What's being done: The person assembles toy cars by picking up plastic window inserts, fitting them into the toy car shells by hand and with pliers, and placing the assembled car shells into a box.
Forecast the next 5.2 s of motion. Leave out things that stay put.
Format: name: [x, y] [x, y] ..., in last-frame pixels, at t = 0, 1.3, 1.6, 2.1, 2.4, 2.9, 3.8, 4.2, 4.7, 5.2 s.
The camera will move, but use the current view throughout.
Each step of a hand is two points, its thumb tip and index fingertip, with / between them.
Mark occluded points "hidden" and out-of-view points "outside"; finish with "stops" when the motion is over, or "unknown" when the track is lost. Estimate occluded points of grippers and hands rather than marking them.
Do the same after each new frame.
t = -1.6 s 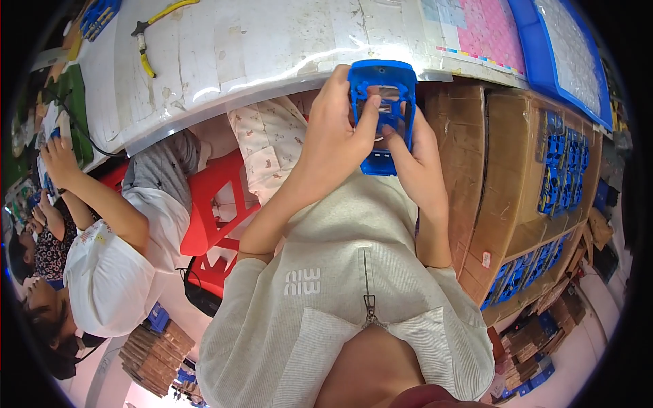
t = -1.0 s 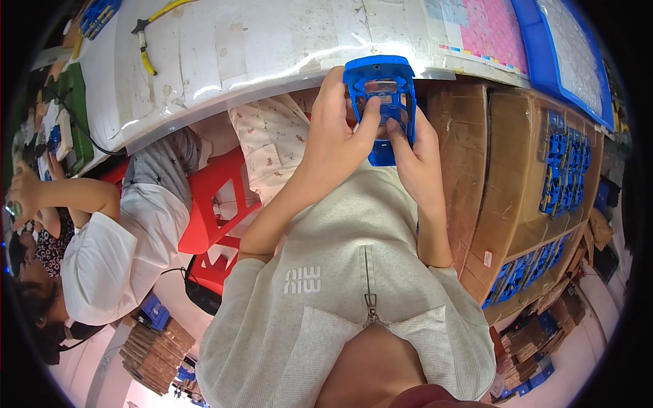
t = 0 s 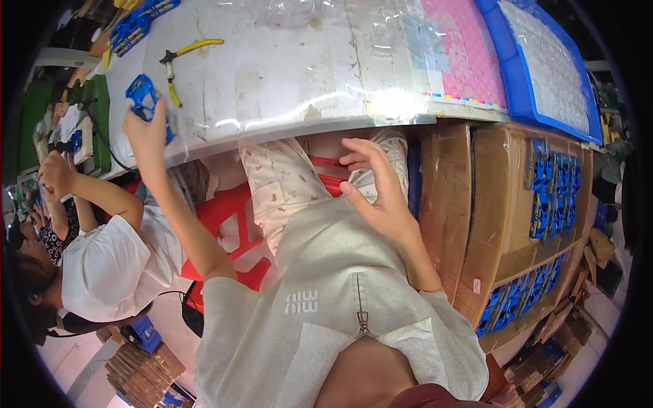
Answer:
blue toy car shell: hidden hidden hidden [545, 171] [544, 185] [526, 177] [399, 155] [393, 157] [389, 157] [383, 163]
clear plastic window insert: hidden [361, 42] [348, 72] [351, 91] [369, 130] [382, 179] [397, 173] [394, 166] [394, 161] [386, 161]
left hand: [165, 100]/[140, 103] [363, 36]/[366, 40] [353, 98]/[352, 83] [362, 134]/[355, 102] [358, 145]/[367, 131] [364, 190]/[375, 185] [379, 214]/[390, 211] [372, 196]/[384, 197] [377, 201]/[388, 196] [386, 212]/[388, 187]
right hand: [344, 186]/[348, 142] [534, 210]/[537, 208] [534, 186]/[536, 184] [541, 178]/[540, 187] [554, 188]/[549, 199] [536, 206]/[522, 171] [429, 167]/[400, 135] [425, 173]/[400, 137] [421, 174]/[397, 139] [418, 175]/[398, 140]

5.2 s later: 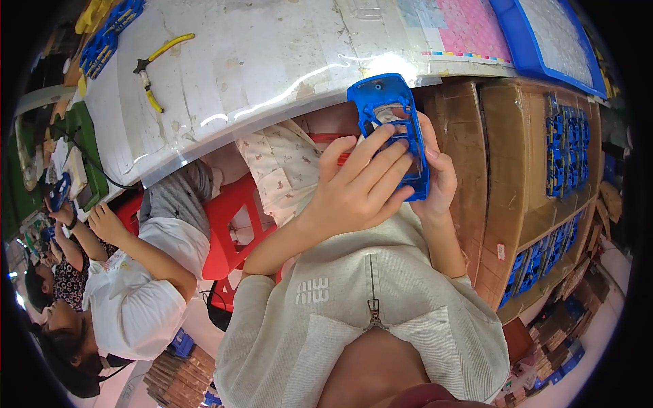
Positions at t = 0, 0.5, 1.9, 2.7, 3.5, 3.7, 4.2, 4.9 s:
blue toy car shell: [391, 136] [383, 146] [389, 143] [390, 143] [379, 137] [378, 133] [376, 128] [295, 61]
clear plastic window insert: [394, 133] [389, 150] [389, 144] [390, 142] [382, 137] [380, 132] [378, 126] [293, 66]
left hand: [402, 188]/[401, 161] [379, 130]/[372, 121] [386, 130]/[376, 114] [385, 129]/[379, 111] [374, 125]/[367, 105] [373, 121]/[364, 105] [374, 125]/[364, 105] [160, 91]/[151, 97]
right hand: [432, 145]/[403, 108] [422, 157]/[388, 117] [398, 134]/[393, 123] [401, 132]/[398, 120] [392, 142]/[386, 123] [391, 151]/[382, 127] [390, 142]/[378, 122] [317, 62]/[308, 44]

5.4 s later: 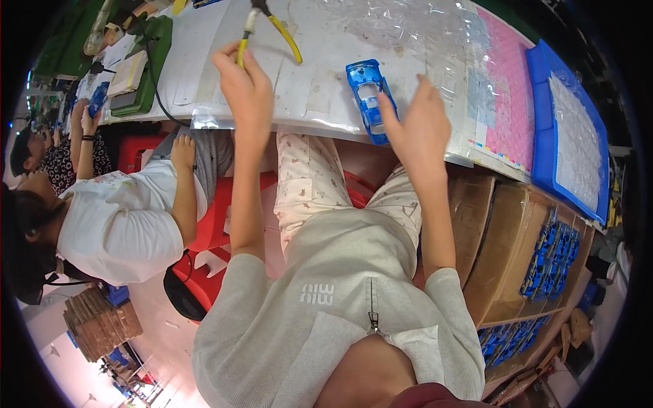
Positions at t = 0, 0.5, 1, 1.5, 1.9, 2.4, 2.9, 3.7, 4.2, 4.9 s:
blue toy car shell: [370, 100] [370, 100] [376, 103] [385, 114] [381, 113] [380, 113] [382, 108] [191, 61] [227, 62] [227, 62]
clear plastic window insert: [371, 103] [371, 103] [374, 105] [384, 114] [380, 116] [379, 118] [382, 112] hidden hidden hidden
yellow-handled pliers: [263, 22] [478, 145] [473, 156] [447, 140] [423, 111] [419, 113] [417, 128] [301, 52] [294, 55] [294, 55]
left hand: [250, 50]/[237, 45] [433, 212]/[448, 200] [394, 151]/[381, 122] [375, 149]/[374, 132] [374, 150]/[374, 136] [374, 149]/[374, 135] [373, 145]/[375, 123] [212, 66]/[199, 58] [443, 106]/[451, 87] [425, 221]/[434, 221]
right hand: [392, 102]/[420, 79] [469, 147]/[474, 112] [460, 150]/[465, 116] [436, 126]/[429, 120] [404, 101]/[403, 104] [402, 100]/[399, 106] [397, 119]/[395, 124] [282, 61]/[304, 47] [482, 214]/[484, 211] [530, 279]/[532, 281]

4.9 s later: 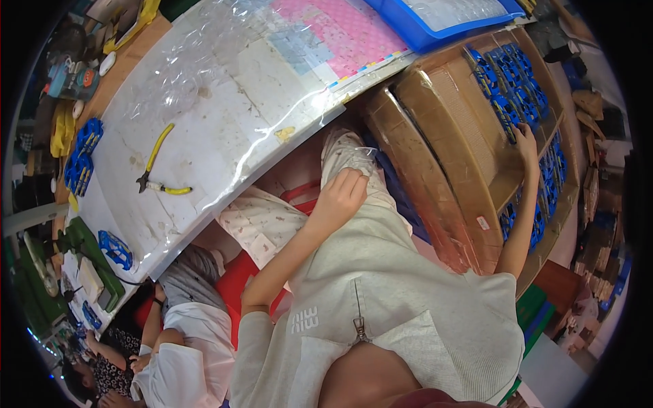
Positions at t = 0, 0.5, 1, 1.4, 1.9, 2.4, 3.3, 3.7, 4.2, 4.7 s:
blue toy car shell: [507, 118] [510, 121] [511, 120] [531, 112] [354, 131] [318, 165] [317, 175] [301, 185] [311, 175] [312, 175]
clear plastic window insert: [359, 163] [268, 123] [270, 124] [284, 132] [323, 176] [346, 178] [328, 172] [323, 175] [325, 168] [324, 168]
left hand: [362, 185]/[366, 179] [283, 144]/[279, 136] [345, 186]/[337, 183] [303, 151]/[295, 134] [319, 201]/[323, 186] [343, 222]/[348, 212] [343, 215]/[327, 192] [306, 171]/[291, 163] [309, 164]/[293, 152] [307, 163]/[289, 155]
right hand: [513, 125]/[517, 124] [516, 130]/[520, 136] [513, 127]/[519, 139] [527, 117]/[538, 129] [408, 155]/[361, 125] [374, 155]/[322, 137] [365, 174]/[324, 144] [335, 182]/[314, 153] [320, 159]/[313, 155] [321, 160]/[320, 159]

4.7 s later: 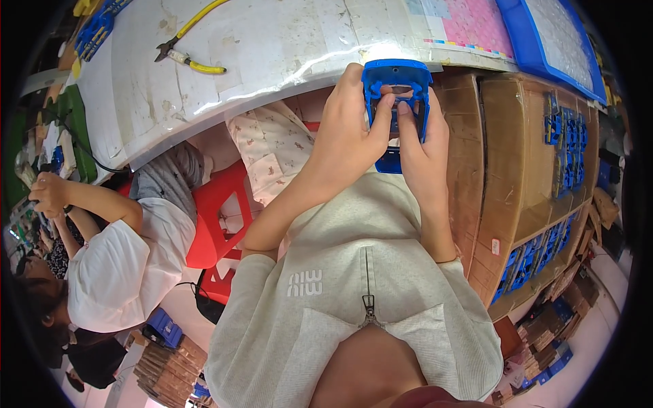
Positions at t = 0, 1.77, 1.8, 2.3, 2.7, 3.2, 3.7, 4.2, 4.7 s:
blue toy car shell: [396, 114] [142, 110] [131, 110] [128, 86] [124, 94] stops
blue toy car shell: hidden [555, 115] [555, 115] [554, 128] [573, 147] [508, 138] [415, 86] [428, 85] [475, 105]
clear plastic window insert: hidden hidden hidden hidden hidden [399, 17] [338, 56] [352, 66] [377, 77]
left hand: [389, 100]/[372, 81] [130, 96]/[130, 91] [117, 99]/[119, 96] [113, 77]/[102, 82] [396, 16]/[413, 2] [392, 39]/[403, 32] [324, 95]/[337, 81] [347, 111]/[361, 103] [366, 125]/[378, 122]
right hand: [401, 104]/[400, 103] [554, 146]/[556, 135] [556, 143]/[559, 135] [547, 132]/[550, 147] [571, 157]/[568, 165] [499, 163]/[523, 177] [410, 113]/[449, 117] [424, 112]/[481, 86] [497, 138]/[428, 81]

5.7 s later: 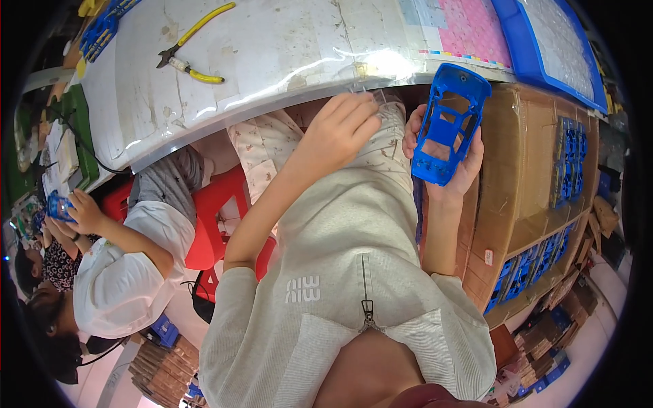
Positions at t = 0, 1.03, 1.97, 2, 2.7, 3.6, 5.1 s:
blue toy car shell: [450, 123] [412, 119] [445, 116] [444, 116] [420, 123] [397, 131] [388, 133]
clear plastic window insert: [375, 99] [414, 123] [353, 113] [351, 112] [401, 146] [401, 129] [388, 133]
left hand: [367, 132]/[373, 122] [404, 168]/[398, 174] [352, 151]/[356, 147] [349, 142]/[352, 138] [379, 183]/[383, 186] [403, 186]/[399, 175] [380, 115]/[367, 102]
right hand: [484, 129]/[419, 103] [450, 115]/[417, 93] [477, 117]/[447, 97] [475, 116]/[445, 97] [455, 117]/[419, 99] [431, 124]/[406, 104] [392, 126]/[392, 118]

